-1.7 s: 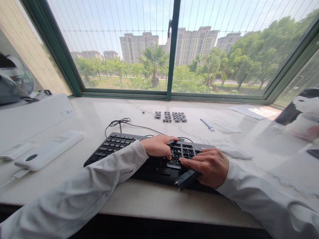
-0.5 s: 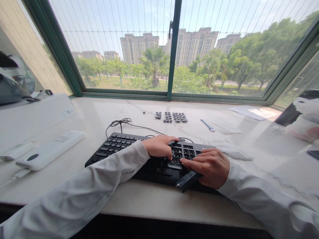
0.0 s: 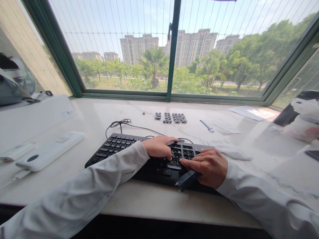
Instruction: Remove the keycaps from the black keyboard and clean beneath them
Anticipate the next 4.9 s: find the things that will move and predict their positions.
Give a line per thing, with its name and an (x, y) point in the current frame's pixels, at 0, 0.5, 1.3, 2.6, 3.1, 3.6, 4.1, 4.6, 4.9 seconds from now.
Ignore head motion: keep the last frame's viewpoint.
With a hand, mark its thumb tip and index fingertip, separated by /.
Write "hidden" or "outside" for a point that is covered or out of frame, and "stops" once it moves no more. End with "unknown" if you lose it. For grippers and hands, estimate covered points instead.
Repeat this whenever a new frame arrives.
black keycap puller: (187, 180) (187, 180) (187, 178) (179, 178) (181, 178) (180, 177) (180, 177) (199, 138) (196, 139)
right hand: (194, 170)/(182, 164) (193, 170)/(183, 164) (193, 169)/(181, 163) (187, 169)/(175, 162) (190, 168)/(174, 161) (191, 166)/(173, 160) (189, 166)/(173, 161) (200, 139)/(193, 136) (200, 140)/(195, 137)

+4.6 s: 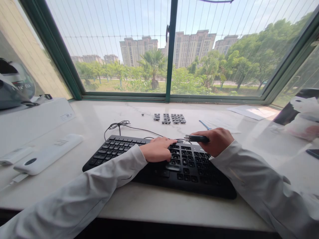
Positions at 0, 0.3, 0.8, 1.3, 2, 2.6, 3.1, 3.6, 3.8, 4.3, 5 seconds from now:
black keycap puller: (197, 139) (198, 139) (199, 141) (239, 106) (214, 124) (200, 133) stops
small blue brush with white bristles: (205, 125) (205, 125) (205, 125) (205, 125) (205, 125) (205, 125) (209, 122) (186, 135) (187, 129) (185, 149) (187, 149)
left hand: (170, 158)/(177, 141) (173, 157)/(177, 141) (179, 157)/(178, 142) (174, 142)/(173, 141) (171, 139)/(166, 141) (167, 135)/(162, 138) (167, 134)/(161, 138) (181, 141)/(180, 142) (185, 146)/(184, 146) (173, 158)/(177, 150) (173, 157)/(177, 150)
right hand: (198, 139)/(191, 136) (199, 140)/(193, 138) (194, 143)/(192, 145) (221, 110)/(210, 113) (213, 125)/(215, 129) (204, 127)/(203, 128) (209, 126)/(213, 126) (191, 136)/(188, 132) (186, 138)/(182, 134) (182, 153)/(180, 153) (183, 154)/(180, 156)

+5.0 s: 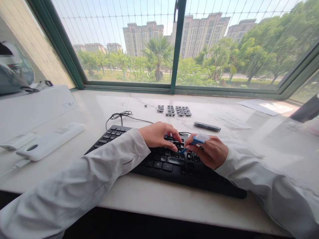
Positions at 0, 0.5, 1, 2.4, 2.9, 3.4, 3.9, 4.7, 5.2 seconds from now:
small blue brush with white bristles: (193, 143) (193, 145) (193, 147) (186, 145) (187, 141) (187, 144) (185, 140) (184, 143) (185, 144)
left hand: (177, 151)/(181, 143) (178, 152)/(181, 143) (178, 151)/(182, 143) (184, 158)/(191, 139) (193, 151)/(192, 147) (192, 153)/(196, 149) (188, 149)/(188, 145) (187, 151)/(188, 147) (188, 153)/(189, 148)
right hand: (189, 148)/(186, 149) (188, 150)/(184, 151) (188, 152)/(186, 155) (186, 152)/(181, 152) (185, 152)/(178, 147) (184, 152)/(181, 153) (180, 151)/(176, 148) (179, 151)/(175, 151) (180, 151)/(175, 151)

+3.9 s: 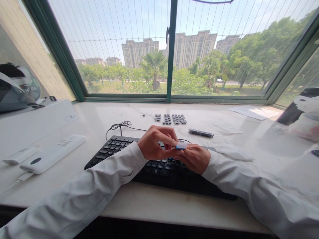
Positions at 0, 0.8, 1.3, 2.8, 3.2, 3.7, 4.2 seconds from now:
right hand: (175, 157)/(172, 155) (174, 158)/(171, 158) (175, 158)/(171, 158) (174, 158)/(174, 161) (178, 157)/(175, 157) (178, 157)/(176, 157) (178, 158)/(177, 159)

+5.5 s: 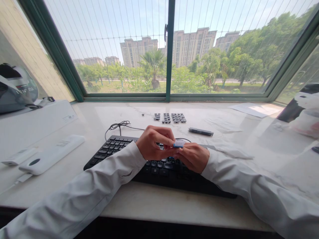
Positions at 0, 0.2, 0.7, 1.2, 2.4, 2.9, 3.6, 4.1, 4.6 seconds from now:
small blue brush with white bristles: (177, 146) (177, 147) (176, 147) (175, 148) (189, 132) (187, 160) (185, 157) (180, 171) (181, 155)
left hand: (181, 153)/(179, 151) (180, 154)/(179, 152) (179, 153)/(176, 153) (177, 154)/(173, 155) (169, 156)/(170, 156) (165, 159)/(171, 164) (162, 157)/(171, 163) (162, 155)/(171, 162) (168, 157)/(170, 153)
right hand: (175, 155)/(172, 156) (174, 156)/(170, 156) (173, 155)/(172, 157) (173, 157)/(171, 158) (190, 137)/(188, 142) (189, 157)/(185, 157) (185, 157)/(181, 156) (182, 159)/(178, 161) (178, 158)/(177, 157)

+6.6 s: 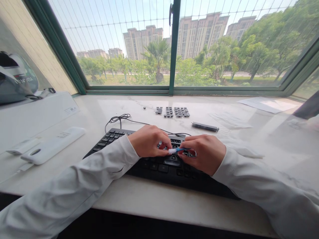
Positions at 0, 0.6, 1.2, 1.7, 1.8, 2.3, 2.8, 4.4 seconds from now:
small blue brush with white bristles: (179, 150) (178, 153) (180, 156) (190, 143) (195, 132) (183, 133) (216, 110) (213, 125)
left hand: (169, 151)/(170, 153) (169, 152)/(170, 153) (170, 153)/(171, 154) (170, 153)/(170, 154) (171, 146)/(170, 147) (176, 139)/(175, 132) (167, 130)/(166, 128) (173, 142)/(171, 141)
right hand: (181, 153)/(182, 155) (180, 153)/(184, 156) (181, 155)/(180, 155) (186, 147)/(181, 145) (190, 135)/(186, 135) (190, 132)/(186, 134) (219, 115)/(217, 115) unknown

